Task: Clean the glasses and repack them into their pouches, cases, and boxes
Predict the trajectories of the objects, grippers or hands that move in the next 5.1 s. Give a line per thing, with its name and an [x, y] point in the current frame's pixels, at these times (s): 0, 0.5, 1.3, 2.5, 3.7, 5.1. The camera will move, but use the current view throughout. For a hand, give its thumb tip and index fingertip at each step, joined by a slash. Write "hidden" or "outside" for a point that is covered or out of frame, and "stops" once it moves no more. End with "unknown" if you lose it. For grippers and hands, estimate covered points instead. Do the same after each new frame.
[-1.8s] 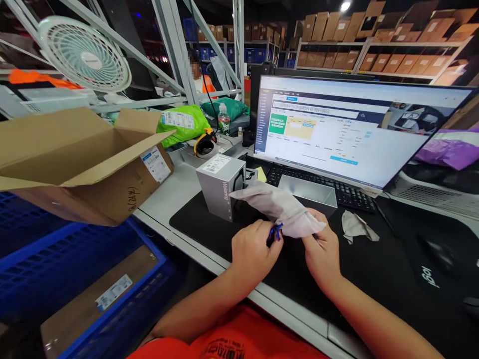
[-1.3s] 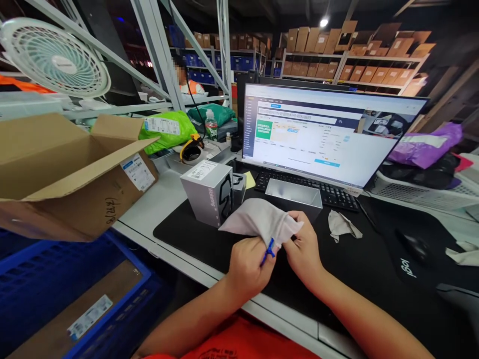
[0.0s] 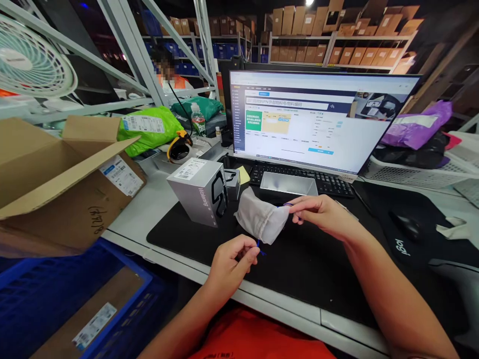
grey drawstring pouch: [260, 216] [277, 211] [276, 201] [346, 176] [263, 233] hidden
black zippered glasses case: hidden [255, 231] hidden [271, 222] [270, 242] [270, 222]
left hand: [256, 245]/[256, 256] [247, 284]/[237, 299] [267, 203]/[264, 209] [263, 238]/[262, 222] [257, 255]/[256, 248] [265, 238]/[262, 202]
right hand: [296, 213]/[289, 211] [337, 180]/[342, 168] [273, 214]/[286, 179] [332, 190]/[355, 167] [272, 254]/[259, 221] [282, 237]/[276, 202]

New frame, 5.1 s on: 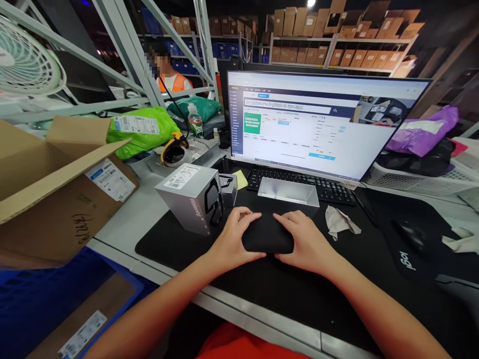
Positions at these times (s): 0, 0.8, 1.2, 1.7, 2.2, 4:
black zippered glasses case: [267, 234] [253, 197] [254, 201] [258, 209] [281, 221] [394, 214]
silver inner box tray: [288, 195] [288, 195] [288, 195] [288, 195] [288, 195] [282, 224]
left hand: [262, 253]/[259, 213] [247, 189]/[257, 193] [250, 193]/[259, 197] [253, 197]/[260, 198] [272, 224]/[273, 212] [264, 243]/[265, 246]
right hand: [280, 251]/[275, 213] [273, 249]/[271, 232] [266, 250]/[268, 255] [282, 245]/[291, 261] [328, 214]/[337, 232] [422, 216]/[429, 190]

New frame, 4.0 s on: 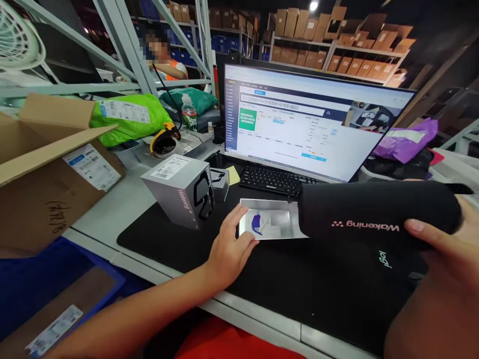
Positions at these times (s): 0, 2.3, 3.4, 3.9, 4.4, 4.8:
black zippered glasses case: [374, 214] [261, 222] hidden hidden hidden hidden
silver inner box tray: [271, 220] [264, 229] [270, 232] hidden hidden hidden
silver glasses box sleeve: [180, 190] hidden [224, 223] [253, 208] [225, 224] [272, 222]
right hand: [398, 216]/[407, 193] [284, 243]/[285, 204] [253, 260]/[277, 196] [274, 241]/[292, 186] [270, 256]/[274, 197] [402, 228]/[433, 202]

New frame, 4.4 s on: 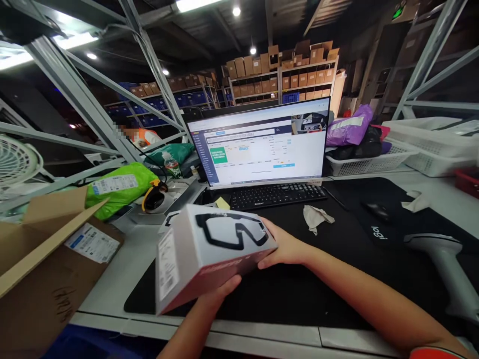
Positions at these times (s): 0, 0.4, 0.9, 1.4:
silver glasses box sleeve: [213, 251] [261, 235] [261, 233] [257, 230]
grey barcode scanner: [443, 264] [444, 264] [444, 264] [353, 287]
left hand: [243, 265]/[238, 242] [251, 243]/[237, 217] [249, 238]/[242, 220] [244, 236]/[239, 220]
right hand: [258, 265]/[252, 212] [357, 200]/[371, 171] [423, 258]/[428, 270] [341, 302]/[347, 304]

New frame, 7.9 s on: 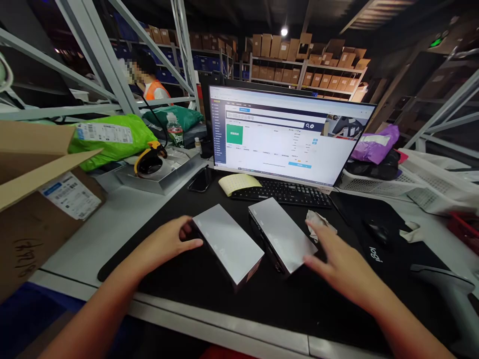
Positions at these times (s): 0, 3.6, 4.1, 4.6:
silver glasses box sleeve: [281, 235] hidden hidden [276, 226]
silver glasses box: [228, 244] [216, 242] [226, 239] [218, 242]
yellow sticker sheet: [239, 183] [239, 183] [239, 183] [259, 172]

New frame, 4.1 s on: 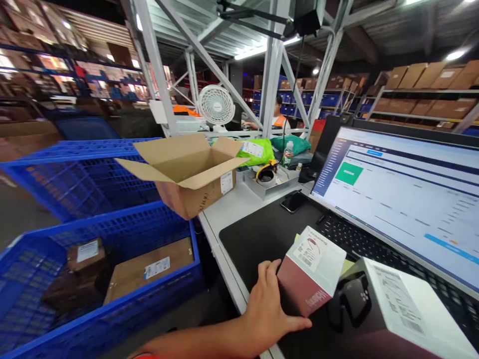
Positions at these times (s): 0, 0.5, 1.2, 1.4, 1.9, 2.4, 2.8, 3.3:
yellow sticker sheet: [347, 267] [376, 224] [328, 173] [312, 180] [312, 182] [317, 187] [324, 155] [322, 173]
left hand: [310, 332]/[279, 263] [297, 208]/[301, 231] [311, 159]/[346, 181] [325, 177]/[328, 168] [319, 181]/[319, 168] [330, 190]/[334, 177] [332, 201]/[338, 189] [334, 198]/[329, 172]

